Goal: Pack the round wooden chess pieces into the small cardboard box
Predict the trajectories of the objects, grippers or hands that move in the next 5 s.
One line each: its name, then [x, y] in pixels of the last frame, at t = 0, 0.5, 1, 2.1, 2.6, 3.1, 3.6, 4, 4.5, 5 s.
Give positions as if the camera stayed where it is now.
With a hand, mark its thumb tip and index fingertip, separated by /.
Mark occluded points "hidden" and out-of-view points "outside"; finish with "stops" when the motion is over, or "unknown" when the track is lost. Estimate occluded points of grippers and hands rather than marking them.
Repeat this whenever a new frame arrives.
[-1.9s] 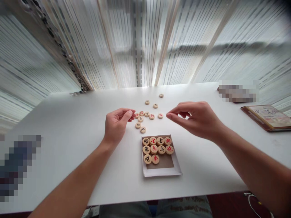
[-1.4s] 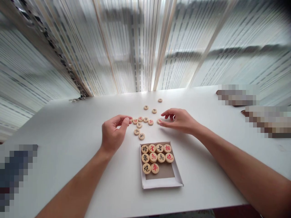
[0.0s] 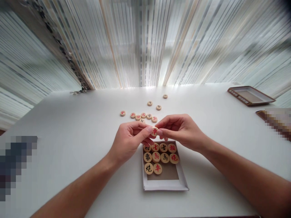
left hand: [156, 128]/[156, 132] [161, 133]/[158, 130] [156, 128]/[158, 128] [160, 139]/[158, 128] [159, 139]/[159, 132] [162, 139]/[158, 127] [158, 138]/[161, 130] [163, 139]/[161, 127] [164, 140]/[162, 129] [160, 134]/[157, 126]
right hand: [155, 138]/[155, 131] [155, 138]/[156, 132] [156, 131]/[153, 126] [154, 138]/[151, 128] [155, 135]/[157, 134] [156, 136]/[154, 128] [152, 141]/[157, 132] [155, 131]/[158, 135] [154, 135]/[157, 134] [156, 141]/[156, 131]

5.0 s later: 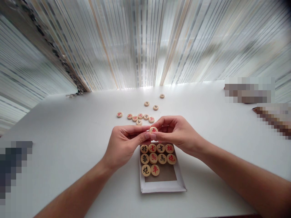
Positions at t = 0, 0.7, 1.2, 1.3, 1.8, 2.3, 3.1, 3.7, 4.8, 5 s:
right hand: [151, 143]/[152, 132] [148, 135]/[151, 137] [151, 145]/[145, 130] [150, 148]/[144, 130] [148, 140]/[144, 125] [149, 143]/[147, 128] [151, 134]/[147, 122] [151, 131]/[146, 123] [152, 128]/[147, 120] [151, 134]/[144, 123]

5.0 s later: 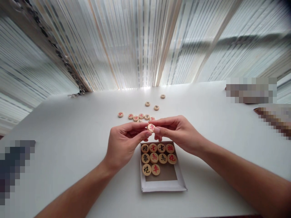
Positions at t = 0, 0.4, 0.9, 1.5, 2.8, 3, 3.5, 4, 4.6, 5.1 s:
round wooden chess piece with red 車 character: [151, 128] [152, 129] [151, 127] [151, 127] [155, 129] [155, 132] [155, 132] [155, 134] [153, 131] [151, 129]
left hand: [157, 135]/[152, 124] [156, 136]/[154, 125] [156, 134]/[151, 123] [156, 135]/[154, 125] [156, 138]/[157, 124] [155, 138]/[157, 127] [154, 137]/[156, 129] [154, 139]/[155, 131] [153, 137]/[153, 128] [152, 134]/[153, 124]
right hand: [152, 133]/[145, 123] [153, 133]/[149, 121] [152, 132]/[150, 121] [150, 134]/[147, 131] [150, 126]/[155, 143] [150, 126]/[152, 147] [149, 140]/[155, 144] [150, 142]/[158, 146] [150, 133]/[157, 142] [151, 138]/[151, 128]

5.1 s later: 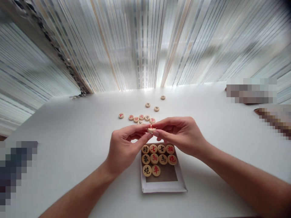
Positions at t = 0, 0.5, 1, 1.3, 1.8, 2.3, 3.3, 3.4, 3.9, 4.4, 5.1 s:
round wooden chess piece with red 車 character: [152, 130] [153, 130] [151, 135] [151, 136] [162, 152] [161, 169] [157, 170] stops
left hand: [153, 135]/[153, 125] [153, 130]/[152, 126] [152, 133]/[151, 125] [151, 131]/[150, 124] [148, 128]/[150, 125] [148, 129]/[150, 126] [147, 129]/[149, 126] [147, 128]/[148, 126] [125, 113]/[130, 114] [108, 107]/[111, 105] [121, 111]/[124, 111]
right hand: [152, 139]/[151, 129] [151, 137]/[152, 131] [154, 138]/[149, 136] [154, 139]/[153, 139] [163, 155]/[164, 155] [163, 173]/[162, 173] [160, 172]/[164, 176] [160, 168]/[164, 169] [165, 103]/[163, 107] [164, 111]/[163, 115] [163, 113]/[164, 117]

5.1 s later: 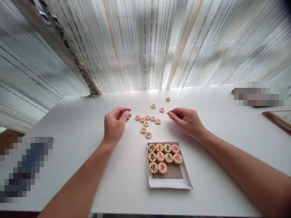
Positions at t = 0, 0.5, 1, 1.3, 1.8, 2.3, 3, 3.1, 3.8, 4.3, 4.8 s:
round wooden chess piece with black 車 character: [162, 110] [162, 110] [162, 110] [162, 110] [162, 110] [165, 118] [161, 123] [158, 129] [156, 129] stops
left hand: [129, 111]/[131, 111] [146, 128]/[148, 126] [149, 136]/[157, 133] [149, 136]/[156, 130] [149, 137]/[157, 126] [143, 124]/[146, 120] [150, 126]/[151, 123] [153, 128]/[155, 128] [158, 130]/[160, 130] [160, 132]/[161, 128] [159, 131]/[159, 122]
right hand: [169, 114]/[169, 117] [168, 114]/[168, 118] [168, 114]/[168, 119] [168, 115]/[168, 119] [168, 115]/[163, 106] [168, 117]/[164, 112] [159, 128]/[160, 123] [156, 134]/[157, 128] [154, 134]/[152, 127] [155, 134]/[153, 126] [156, 132]/[151, 123]

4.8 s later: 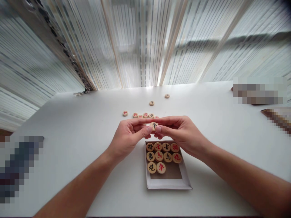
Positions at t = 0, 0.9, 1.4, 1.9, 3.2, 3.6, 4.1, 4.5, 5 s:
round wooden chess piece with black 車 character: [154, 127] [156, 129] [158, 129] [158, 133] [154, 126] [155, 127] [154, 125] [154, 124] [154, 122]
left hand: [157, 130]/[158, 120] [160, 130]/[162, 126] [162, 134]/[161, 124] [164, 144]/[164, 124] [160, 134]/[157, 125] [158, 133]/[155, 124] [160, 133]/[154, 120] [160, 130]/[156, 119] [154, 125]/[156, 118]
right hand: [154, 131]/[149, 121] [153, 128]/[151, 123] [154, 141]/[156, 128] [154, 137]/[157, 131] [152, 134]/[152, 125] [153, 131]/[152, 125] [154, 130]/[151, 120] [154, 130]/[149, 118] [156, 127]/[151, 117]

